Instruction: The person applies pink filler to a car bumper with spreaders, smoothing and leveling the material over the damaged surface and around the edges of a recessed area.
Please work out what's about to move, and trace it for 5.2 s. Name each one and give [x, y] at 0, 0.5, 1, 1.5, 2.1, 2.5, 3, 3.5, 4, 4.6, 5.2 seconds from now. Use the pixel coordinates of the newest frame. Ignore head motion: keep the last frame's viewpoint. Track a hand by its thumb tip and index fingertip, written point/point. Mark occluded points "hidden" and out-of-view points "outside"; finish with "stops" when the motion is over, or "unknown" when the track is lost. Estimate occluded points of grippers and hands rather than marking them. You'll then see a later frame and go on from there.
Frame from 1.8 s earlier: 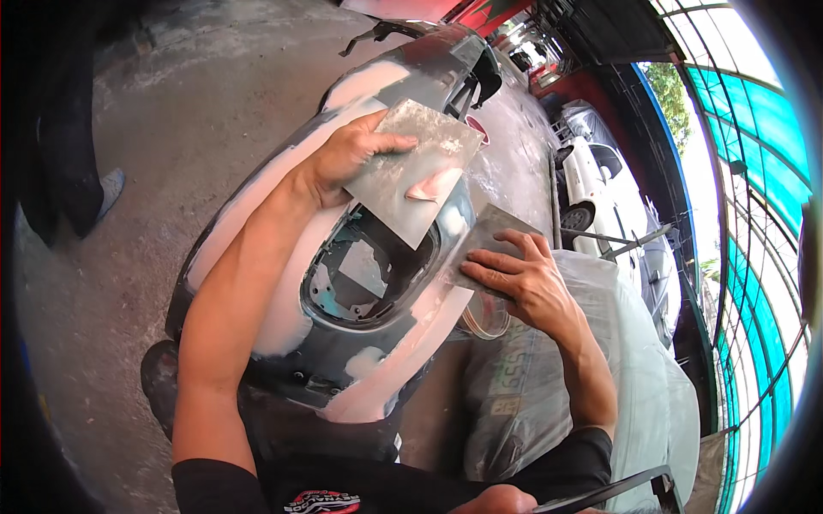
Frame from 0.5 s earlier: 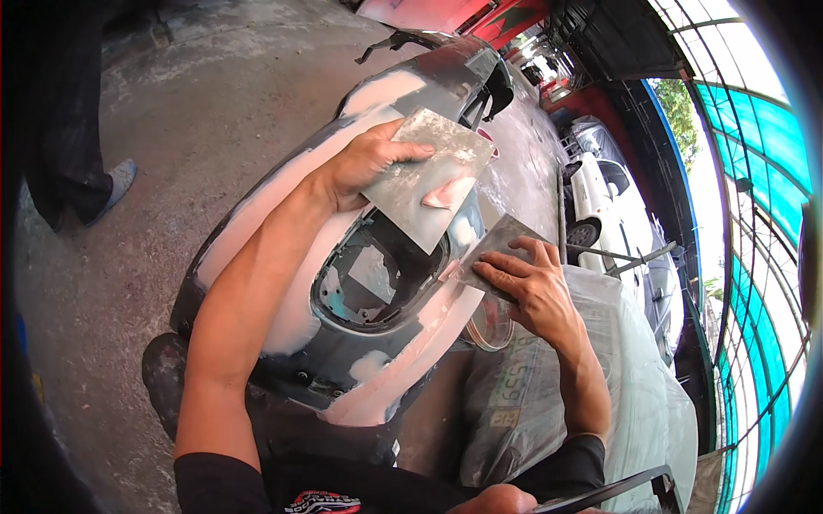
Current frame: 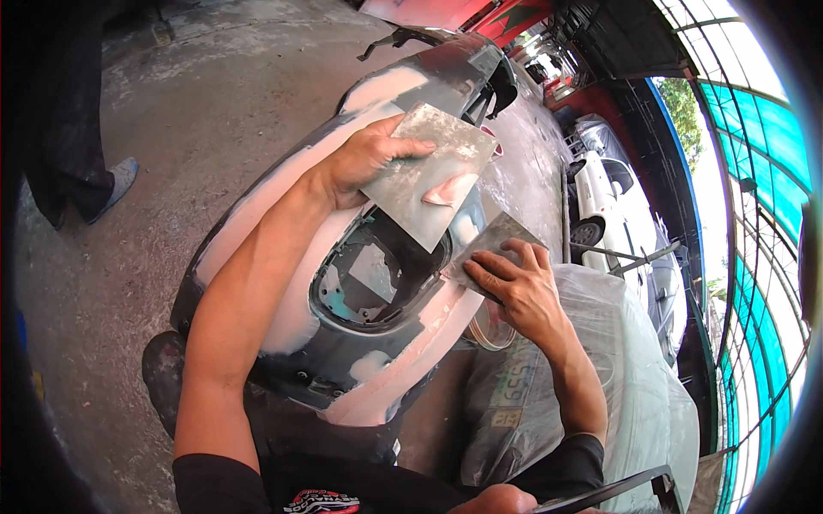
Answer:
smaller dark metal spreader: [498, 258] [522, 257] [488, 270] [486, 278] [478, 281] [469, 290] [479, 286] [471, 295] [484, 280] [478, 283] [492, 281]
right hand: [496, 286]/[473, 261] [523, 296]/[499, 264] [491, 308]/[462, 280] [490, 314]/[464, 284] [482, 319]/[453, 292] [477, 324]/[445, 296] [484, 324]/[453, 291] [478, 334]/[446, 302] [488, 324]/[451, 290] [479, 323]/[443, 297] [502, 330]/[459, 293]

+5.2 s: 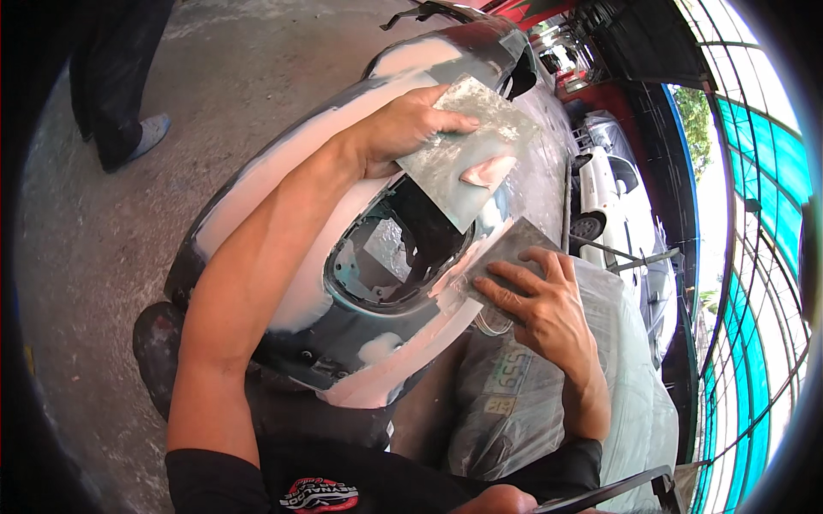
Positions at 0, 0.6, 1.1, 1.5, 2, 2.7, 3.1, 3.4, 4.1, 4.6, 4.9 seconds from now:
smaller dark metal spreader: [512, 269] [507, 258] [525, 255] [517, 249] [497, 268] [522, 258] [529, 253] [520, 261] [501, 288] [494, 300] [517, 285]
right hand: [516, 319]/[479, 278] [504, 297]/[477, 266] [538, 295]/[507, 261] [516, 283]/[489, 258] [491, 306]/[472, 265] [518, 305]/[493, 264] [519, 287]/[507, 245] [509, 291]/[499, 250] [493, 314]/[480, 273] [477, 330]/[464, 289] [499, 321]/[490, 278]

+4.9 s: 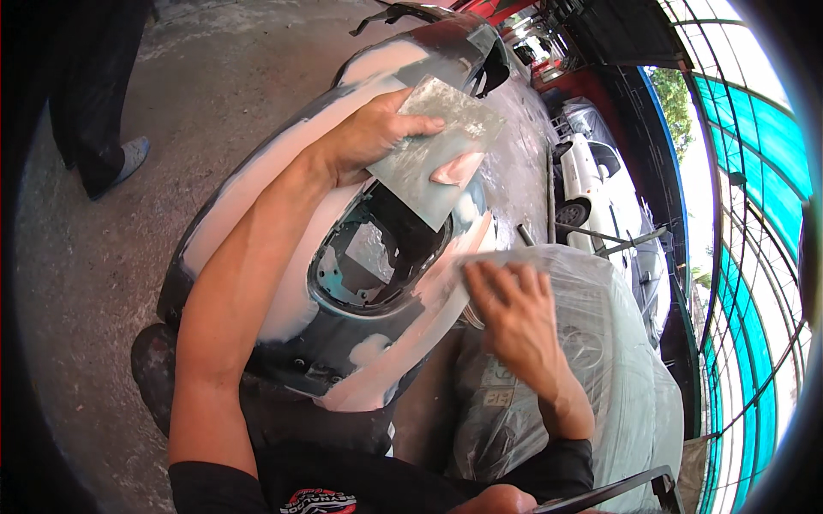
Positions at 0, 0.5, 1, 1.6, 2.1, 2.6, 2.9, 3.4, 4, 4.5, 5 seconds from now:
large metal spreader with pink filler: [435, 150] [434, 150] [434, 149] [433, 150] [433, 151] [436, 151] [436, 152] [435, 151] [437, 152] [426, 146] [449, 160]
smaller dark metal spreader: [499, 276] [483, 264] [472, 284] [462, 312] [509, 256] [495, 264] [490, 276] [485, 288] [475, 306] [535, 276] [529, 245]
right hand: [485, 313]/[471, 271] [475, 289]/[465, 253] [463, 316]/[451, 267] [449, 343]/[435, 302] [494, 281]/[481, 238] [488, 286]/[468, 245] [478, 297]/[460, 256] [472, 308]/[455, 265] [458, 329]/[440, 286] [520, 318]/[511, 257] [511, 288]/[540, 241]

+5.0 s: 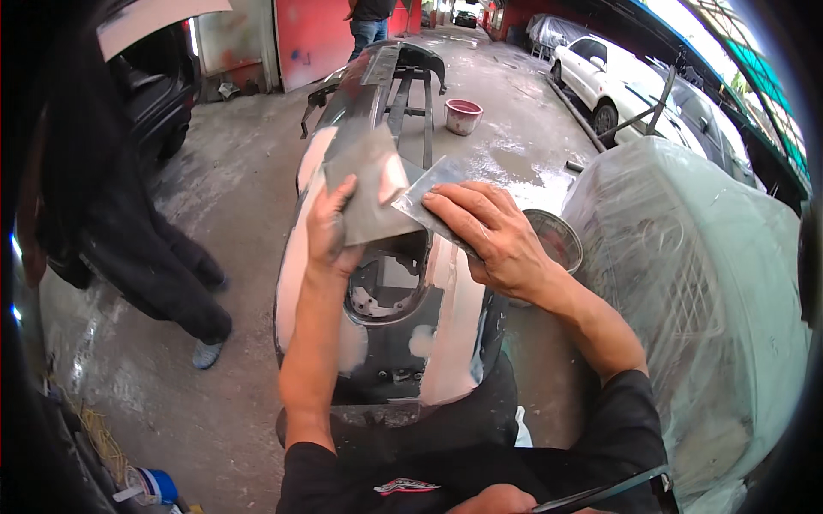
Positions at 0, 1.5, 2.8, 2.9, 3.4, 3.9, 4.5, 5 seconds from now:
large metal spreader with pink filler: [370, 190] [332, 205] [334, 206] [332, 205] [395, 229] [312, 246] [369, 253] [330, 251]
smaller dark metal spreader: [441, 203] [470, 208] [542, 166] [550, 168] [470, 228] [463, 197] [468, 313] [487, 213]
left hand: [351, 171]/[363, 151] [308, 198]/[313, 179] [311, 194]/[317, 175] [310, 195]/[317, 175] [357, 209]/[372, 196] [291, 238]/[303, 222] [335, 242]/[359, 227] [302, 241]/[317, 219]
right hand: [468, 238]/[432, 198] [469, 204]/[473, 176] [555, 171]/[548, 148] [559, 183]/[560, 155] [506, 263]/[459, 228] [469, 191]/[457, 166] [471, 335]/[439, 320] [503, 223]/[474, 203]

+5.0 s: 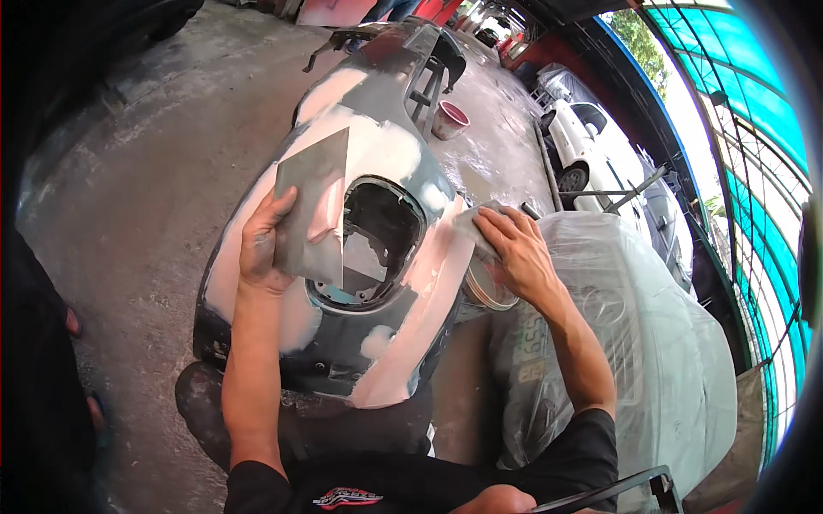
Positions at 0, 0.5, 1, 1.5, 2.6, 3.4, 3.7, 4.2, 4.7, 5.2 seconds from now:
large metal spreader with pink filler: [312, 209] [311, 210] [318, 210] [322, 215] [315, 220] [411, 258] [376, 153] [356, 125] stops
smaller dark metal spreader: [484, 231] [459, 225] [455, 260] [447, 267] [573, 250] [488, 270] [512, 267] [479, 224] [494, 236] [475, 226]
left hand: [286, 186]/[310, 167] [281, 190]/[305, 166] [287, 188]/[307, 163] [293, 191]/[310, 167] [291, 198]/[306, 171] [404, 232]/[416, 206] [366, 129]/[376, 115] [344, 102]/[354, 85] stops
right hand: [494, 247]/[476, 217] [484, 252]/[454, 217] [479, 298]/[447, 260] [473, 291]/[442, 257] [557, 263]/[555, 224] [481, 324]/[448, 308] [521, 308]/[487, 286] [494, 253]/[459, 242] [510, 262]/[470, 251] [499, 261]/[453, 245]

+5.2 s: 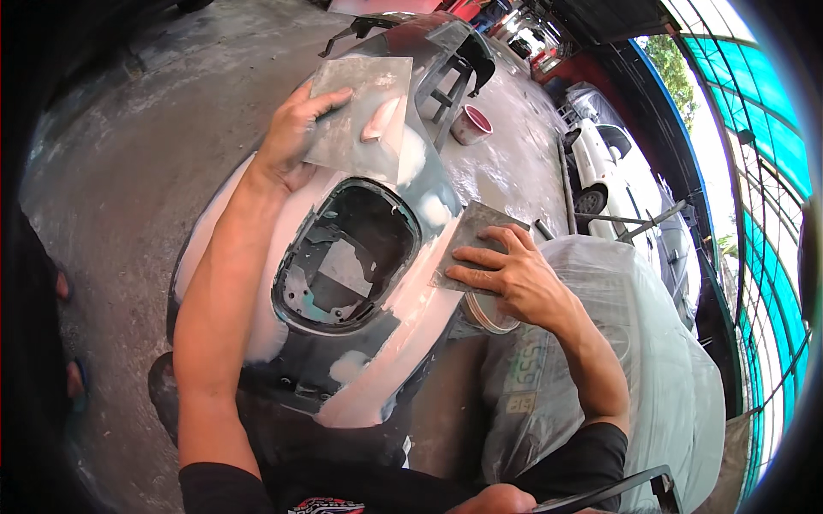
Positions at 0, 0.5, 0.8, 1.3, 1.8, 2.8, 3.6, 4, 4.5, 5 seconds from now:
smaller dark metal spreader: [481, 248] [512, 222] [492, 220] [513, 219] [487, 232] [464, 282] [460, 285] [472, 294] [472, 272] [491, 291]
right hand: [503, 291]/[453, 268] [520, 258]/[490, 235] [513, 249]/[471, 233] [530, 252]/[491, 235] [507, 273]/[461, 250] [474, 324]/[437, 303] [465, 326]/[432, 306] [483, 338]/[446, 318] [483, 307]/[443, 287] [499, 319]/[459, 300]

